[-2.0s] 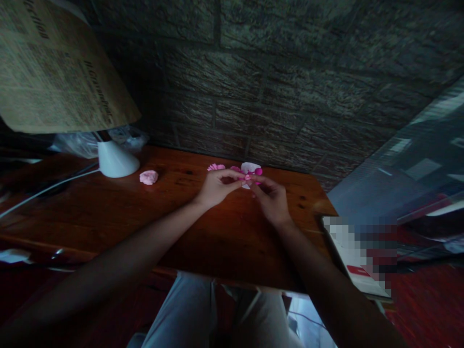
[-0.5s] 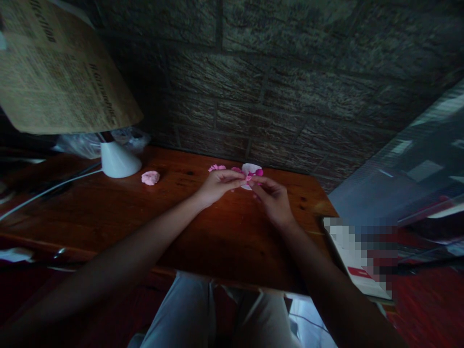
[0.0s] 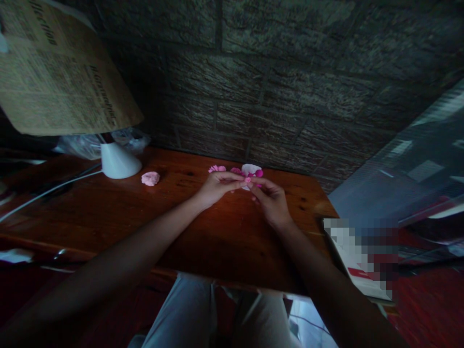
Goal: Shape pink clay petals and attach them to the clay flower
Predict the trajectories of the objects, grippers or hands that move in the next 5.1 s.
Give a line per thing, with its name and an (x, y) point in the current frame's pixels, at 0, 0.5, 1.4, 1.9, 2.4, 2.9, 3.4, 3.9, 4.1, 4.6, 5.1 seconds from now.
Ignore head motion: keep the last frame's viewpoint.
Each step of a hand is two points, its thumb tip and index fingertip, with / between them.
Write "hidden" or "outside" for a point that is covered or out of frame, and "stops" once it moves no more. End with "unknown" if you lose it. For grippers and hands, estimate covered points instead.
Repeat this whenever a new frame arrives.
pink clay petal: (248, 180) (247, 180) (248, 180) (247, 180) (246, 181) (246, 182) (236, 168) (208, 153) (217, 157) (217, 159) (216, 171)
left hand: (248, 185)/(246, 182) (248, 185)/(247, 182) (249, 186)/(247, 183) (248, 185)/(245, 182) (245, 187)/(245, 186) (247, 187)/(245, 186) (237, 173)/(235, 166) (213, 159)/(209, 153) (221, 164)/(218, 160) (223, 166)/(219, 159) (218, 175)/(220, 172)
right hand: (247, 185)/(245, 182) (248, 184)/(246, 181) (247, 185)/(245, 181) (247, 185)/(246, 181) (246, 185)/(244, 183) (246, 186)/(245, 184) (246, 187)/(246, 183) (243, 190)/(241, 188) (242, 192)/(240, 190) (240, 193)/(239, 192) (238, 196)/(237, 195)

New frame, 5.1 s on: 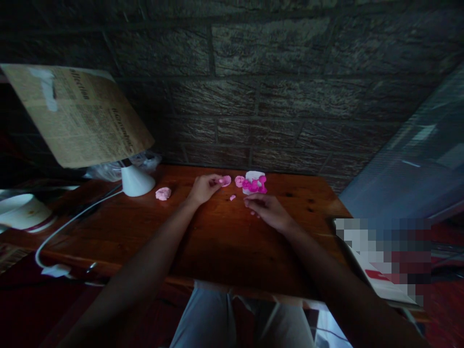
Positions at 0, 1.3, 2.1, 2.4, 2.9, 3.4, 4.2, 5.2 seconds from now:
small pink clay piece: (233, 197) (233, 197) (233, 197) (233, 197) (242, 197) (245, 201) stops
left hand: (223, 184)/(225, 181) (224, 177)/(227, 177) (226, 180)/(231, 179) (219, 171)/(221, 169) (243, 199)/(245, 201) (247, 205)/(246, 195) (244, 201)/(245, 202) (246, 193)/(240, 208)

